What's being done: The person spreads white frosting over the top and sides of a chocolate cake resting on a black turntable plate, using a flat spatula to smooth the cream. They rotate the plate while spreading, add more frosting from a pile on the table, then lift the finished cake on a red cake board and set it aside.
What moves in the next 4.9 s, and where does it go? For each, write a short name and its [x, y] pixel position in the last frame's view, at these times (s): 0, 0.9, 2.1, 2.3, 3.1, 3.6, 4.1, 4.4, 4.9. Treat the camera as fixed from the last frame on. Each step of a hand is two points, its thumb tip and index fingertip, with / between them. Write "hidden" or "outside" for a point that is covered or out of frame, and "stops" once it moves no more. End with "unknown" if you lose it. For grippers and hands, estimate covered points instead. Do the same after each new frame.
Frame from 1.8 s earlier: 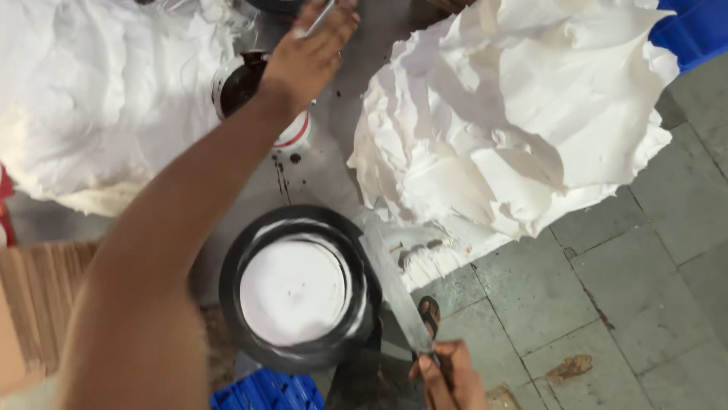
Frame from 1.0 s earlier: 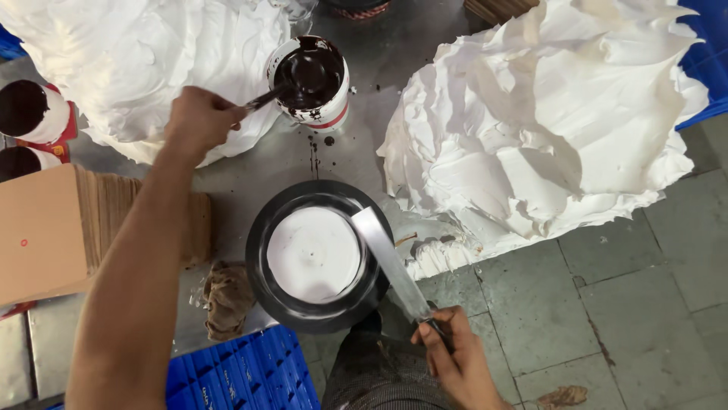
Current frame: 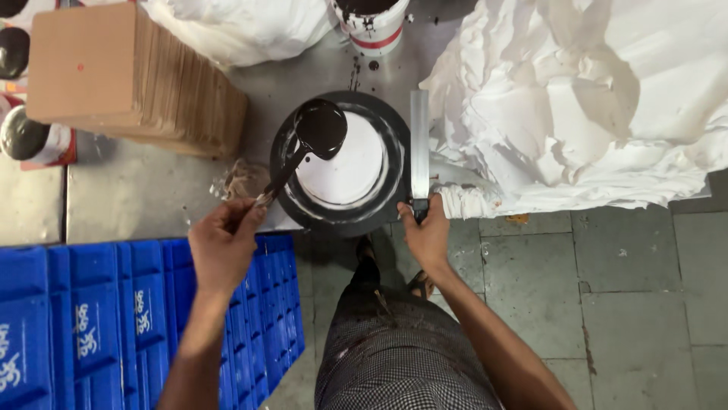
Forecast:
flat metal spatula with black handle: [420, 157] [446, 167] [380, 187] [378, 188] [376, 191] [327, 170] [409, 56] [535, 103] [444, 162]
chocolate-coated metal ladle: [304, 150] [335, 20] hidden hidden hidden hidden hidden hidden hidden
black turntable plate: [340, 164] [340, 164] [339, 163] [339, 163] [338, 163] [338, 162] [334, 161] [343, 163] [324, 166]
round white-frosted cake: [340, 158] [340, 158] [337, 156] [336, 157] [336, 158] [338, 159] [335, 156] [344, 156] [325, 161]
left hand: [258, 206]/[255, 200] [296, 68]/[296, 77] [310, 226]/[317, 227] [295, 218]/[299, 218] [353, 248]/[360, 250] [355, 254]/[360, 252] [325, 242]/[327, 236] [410, 221]/[411, 218] [233, 220]/[266, 204]
right hand: [400, 206]/[414, 206] [447, 218]/[444, 198] [417, 227]/[404, 206] [417, 229]/[404, 207] [414, 230]/[402, 209] [372, 203]/[362, 184] [427, 103]/[420, 75] [526, 145]/[541, 104] [439, 195]/[431, 172]

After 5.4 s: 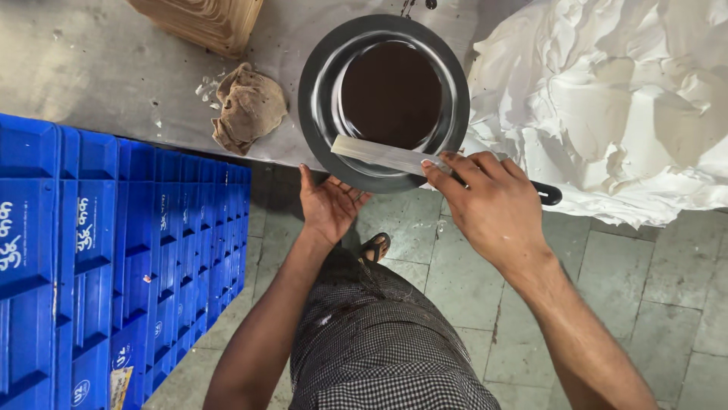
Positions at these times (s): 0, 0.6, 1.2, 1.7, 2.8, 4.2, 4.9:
flat metal spatula with black handle: [430, 166] [433, 167] [435, 166] [436, 167] [494, 207] [437, 187] [422, 206]
round white-frosted cake: [390, 97] [390, 97] [391, 99] [390, 100] [396, 105] [388, 99] [378, 107]
left hand: [296, 164]/[354, 166] [306, 172]/[357, 174] [306, 183]/[354, 184] [308, 186]/[354, 190] [311, 192]/[356, 197] [369, 236]/[372, 230] [342, 213]/[347, 206]
right hand: [447, 189]/[431, 167] [455, 192]/[432, 168] [456, 188]/[432, 165] [457, 190]/[435, 167] [508, 228]/[489, 204] [432, 234]/[446, 204] [429, 260]/[440, 230]

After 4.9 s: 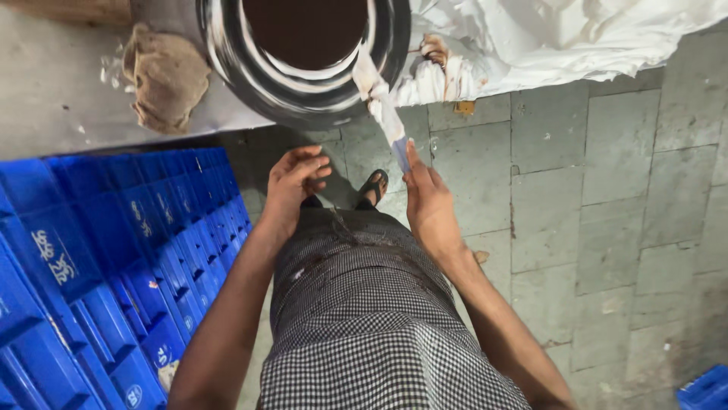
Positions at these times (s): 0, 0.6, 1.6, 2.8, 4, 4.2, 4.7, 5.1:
flat metal spatula with black handle: [390, 123] [424, 98] [381, 116] [447, 99] outside outside [295, 11] [319, 11]
black turntable plate: [304, 28] [295, 24] [312, 17] [304, 13] [319, 8] [315, 12] [317, 17] [313, 19]
round white-frosted cake: [305, 23] [286, 8] [316, 1] outside outside outside outside outside
left hand: [313, 160]/[317, 151] [287, 177]/[287, 168] [102, 56]/[130, 38] [252, 109]/[257, 110] [316, 101]/[305, 98] [179, 41]/[185, 30] [220, 87]/[254, 73] [232, 94]/[265, 87]
right hand: [415, 179]/[417, 143] [425, 151]/[427, 128] [416, 149]/[410, 130] [456, 130]/[446, 131] [256, 9]/outside [300, 10]/[310, 2] [325, 15]/[327, 5] [342, 11]/[347, 6]

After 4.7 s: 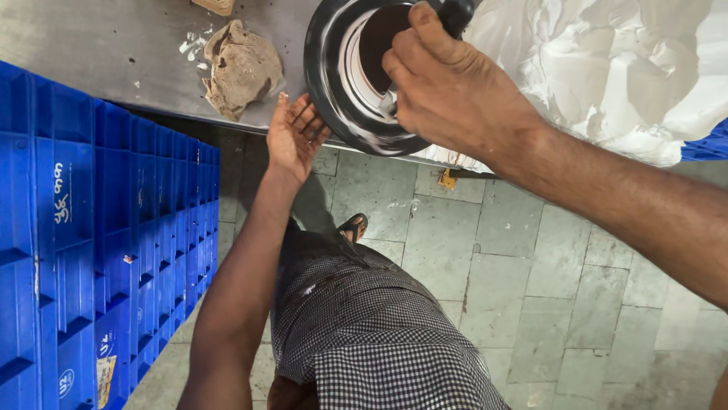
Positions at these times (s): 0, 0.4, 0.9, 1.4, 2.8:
flat metal spatula with black handle: [421, 63] [436, 69] [531, 151] [448, 195] [358, 132]
round white-frosted cake: [390, 55] [388, 56] [383, 55] [394, 53] [329, 65]
red cake board with brown underside: hidden hidden hidden outside [267, 111]
left hand: [279, 95]/[309, 94] [287, 104]/[314, 108] [313, 118]/[321, 130] outside [207, 87]/[251, 74]
right hand: [443, 73]/[447, 67] [453, 75]/[459, 73] [535, 193]/[539, 180] [433, 230]/[446, 215] [366, 157]/[369, 133]

